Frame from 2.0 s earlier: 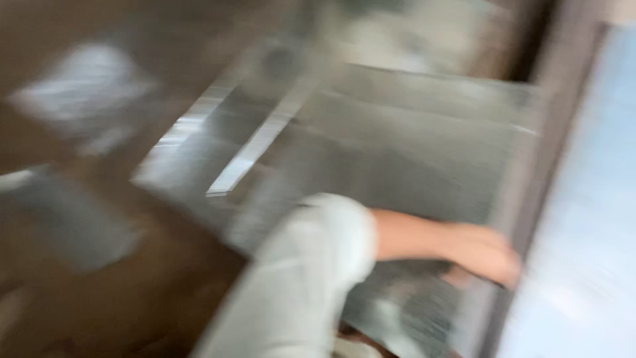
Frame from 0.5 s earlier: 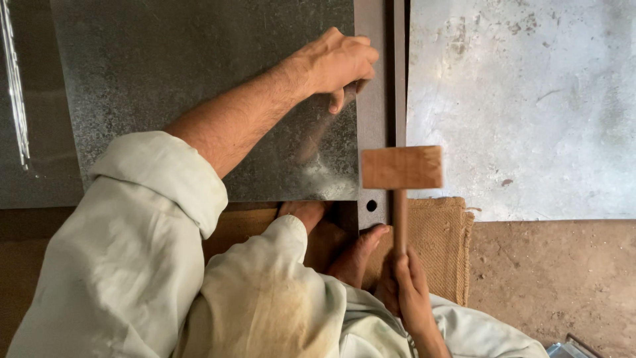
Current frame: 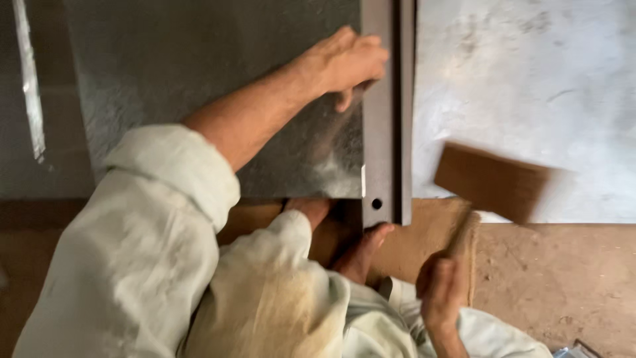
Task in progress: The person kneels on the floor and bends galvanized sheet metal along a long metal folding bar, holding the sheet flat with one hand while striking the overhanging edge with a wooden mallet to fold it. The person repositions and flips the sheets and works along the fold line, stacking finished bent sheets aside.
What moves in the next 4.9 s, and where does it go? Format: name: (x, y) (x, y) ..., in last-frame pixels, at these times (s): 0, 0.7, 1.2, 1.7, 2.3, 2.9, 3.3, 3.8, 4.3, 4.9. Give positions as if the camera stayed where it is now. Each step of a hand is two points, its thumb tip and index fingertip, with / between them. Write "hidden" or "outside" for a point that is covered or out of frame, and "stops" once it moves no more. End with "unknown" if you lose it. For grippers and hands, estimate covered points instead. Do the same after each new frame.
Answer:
wooden mallet: (487, 191) (492, 229) (446, 39) outside (596, 24) outside (429, 4) outside (459, 81) (508, 171)
creased galvanized metal sheet: (214, 75) (219, 72) (214, 32) (214, 30) (216, 22) (218, 23) (219, 18) (216, 24) (219, 24) (217, 46)
left hand: (352, 93)/(361, 83) (354, 92)/(361, 84) (367, 93)/(325, 20) (363, 88)/(332, 28) (358, 80)/(335, 33) (357, 80)/(336, 32) (361, 81)/(336, 33) (327, 40)/(327, 18) (332, 43)/(330, 17) (340, 47)/(339, 27)
right hand: (439, 259)/(425, 268) (417, 263)/(409, 268) (423, 108)/(415, 134) (401, 73)/(393, 102) (463, 93)/(452, 104) (422, 64)/(411, 76) (400, 103)/(398, 121) (479, 112)/(463, 117) (422, 174)/(418, 181) (428, 224)/(411, 237)

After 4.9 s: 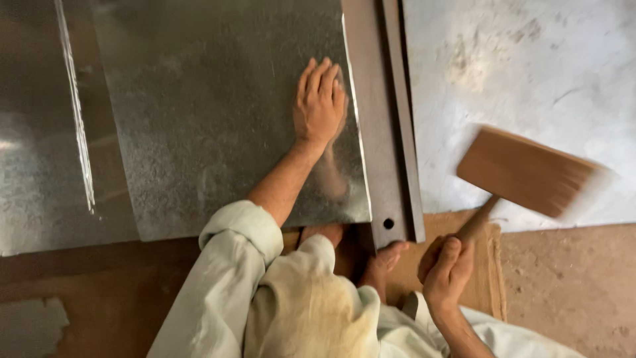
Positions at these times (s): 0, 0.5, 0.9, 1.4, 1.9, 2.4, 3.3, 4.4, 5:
wooden mallet: (517, 179) (461, 125) (517, 107) (477, 68) (414, 97) (459, 125) (442, 163) (405, 189) (428, 168)
creased galvanized metal sheet: (229, 99) (229, 90) (235, 94) (230, 79) (231, 81) (234, 92) (235, 85) (238, 105) (233, 97)
left hand: (336, 83)/(333, 66) (336, 85)/(332, 63) (335, 84)/(333, 66) (339, 87)/(339, 73) (340, 103)/(340, 87) (340, 102)/(341, 87) (350, 104)/(351, 88) (367, 116)/(358, 113) (339, 105)/(337, 82)
right hand: (443, 239)/(428, 252) (435, 197)/(422, 211) (447, 164)/(427, 176) (431, 129)/(414, 155) (432, 157)/(416, 181) (444, 181)/(420, 206) (439, 229)/(420, 248) (427, 251)/(411, 263) (422, 227)/(409, 244)

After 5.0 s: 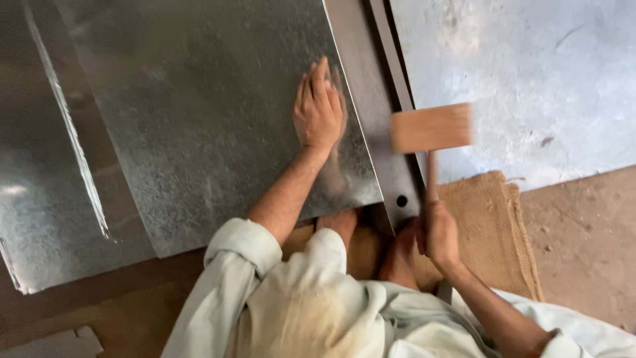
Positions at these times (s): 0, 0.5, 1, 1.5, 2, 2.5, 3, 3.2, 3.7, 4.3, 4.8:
wooden mallet: (431, 136) (428, 81) (396, 49) outside outside outside outside outside outside (378, 20) outside
creased galvanized metal sheet: (214, 94) (220, 102) (209, 83) (211, 85) (211, 82) (213, 89) (209, 84) (211, 84) (205, 59) (203, 53) (204, 61)
left hand: (327, 85)/(321, 60) (327, 94)/(325, 71) (332, 82)/(305, 52) outside outside outside outside outside outside outside outside
right hand: (435, 199)/(423, 220) (434, 151)/(425, 171) (403, 113)/(408, 134) outside/(375, 16) outside outside outside outside outside/(390, 15) (397, 78)/(401, 89) (393, 1)/(394, 23)

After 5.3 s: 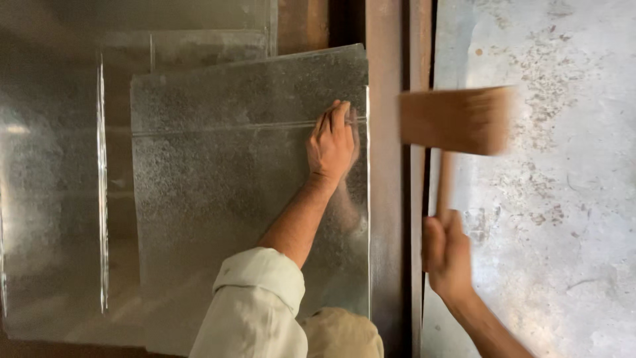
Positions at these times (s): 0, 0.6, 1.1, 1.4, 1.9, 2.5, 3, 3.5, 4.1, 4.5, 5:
wooden mallet: (453, 131) (472, 123) (405, 107) (605, 186) (497, 118) (415, 143) (595, 140) (390, 111) (417, 168) (421, 235) (566, 222)
left hand: (344, 117)/(344, 101) (347, 119)/(343, 101) (345, 121)/(345, 101) (354, 123)/(359, 100) (354, 124)/(361, 99) (355, 119)/(356, 108) (350, 109)/(350, 95) (352, 112)/(350, 93) (359, 113)/(359, 100) (360, 116)/(361, 108) (359, 121)/(359, 100)
right hand: (425, 217)/(426, 225) (429, 221)/(433, 228) (429, 183)/(436, 192) (515, 224)/(472, 239) (443, 195)/(418, 214) (405, 214)/(405, 231) (460, 272)/(461, 275) (409, 204)/(423, 210) (419, 262)/(433, 270) (417, 308)/(426, 317) (467, 260)/(444, 272)

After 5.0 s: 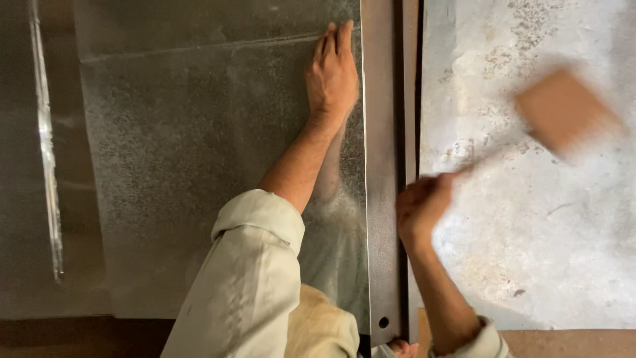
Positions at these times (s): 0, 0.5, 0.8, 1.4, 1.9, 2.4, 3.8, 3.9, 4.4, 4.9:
wooden mallet: (556, 119) (512, 169) (501, 194) (438, 122) (514, 109) (486, 46) (419, 6) outside outside (440, 69)
left hand: (344, 46)/(344, 20) (350, 46)/(350, 25) (351, 47)/(349, 21) (348, 41)/(349, 12) (349, 29)/(348, 13) (348, 30)/(349, 4) (344, 26)/outside (346, 26)/outside (348, 27)/outside (346, 24)/(349, 5)
right hand: (459, 176)/(436, 193) (444, 231)/(420, 250) (438, 248)/(416, 264) (429, 195)/(409, 218) (446, 168)/(420, 187) (440, 132)/(414, 158) (433, 113)/(427, 131) (466, 95)/(444, 128) (437, 87)/(425, 122) (429, 158)/(409, 183)

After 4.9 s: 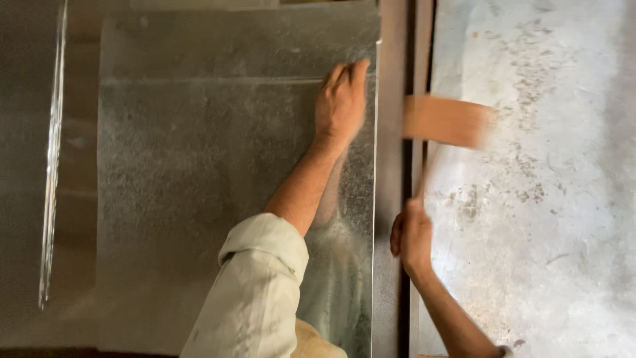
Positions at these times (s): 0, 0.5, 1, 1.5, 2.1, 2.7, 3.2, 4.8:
wooden mallet: (443, 127) (509, 121) (458, 181) (419, 85) (441, 296) (452, 317) stops
creased galvanized metal sheet: (236, 169) (232, 171) (229, 179) (229, 187) (225, 227) (236, 331) hidden (327, 153)
left hand: (359, 77)/(363, 61) (357, 77)/(362, 62) (360, 79)/(363, 71) (329, 124)/(322, 97) (272, 323)/(272, 317) unknown
right hand: (429, 204)/(408, 225) (442, 185)/(420, 209) (428, 244)/(404, 264) (425, 179)/(424, 185) (449, 342)/(462, 340) (379, 354)/(388, 329) outside (441, 262)/(455, 254)

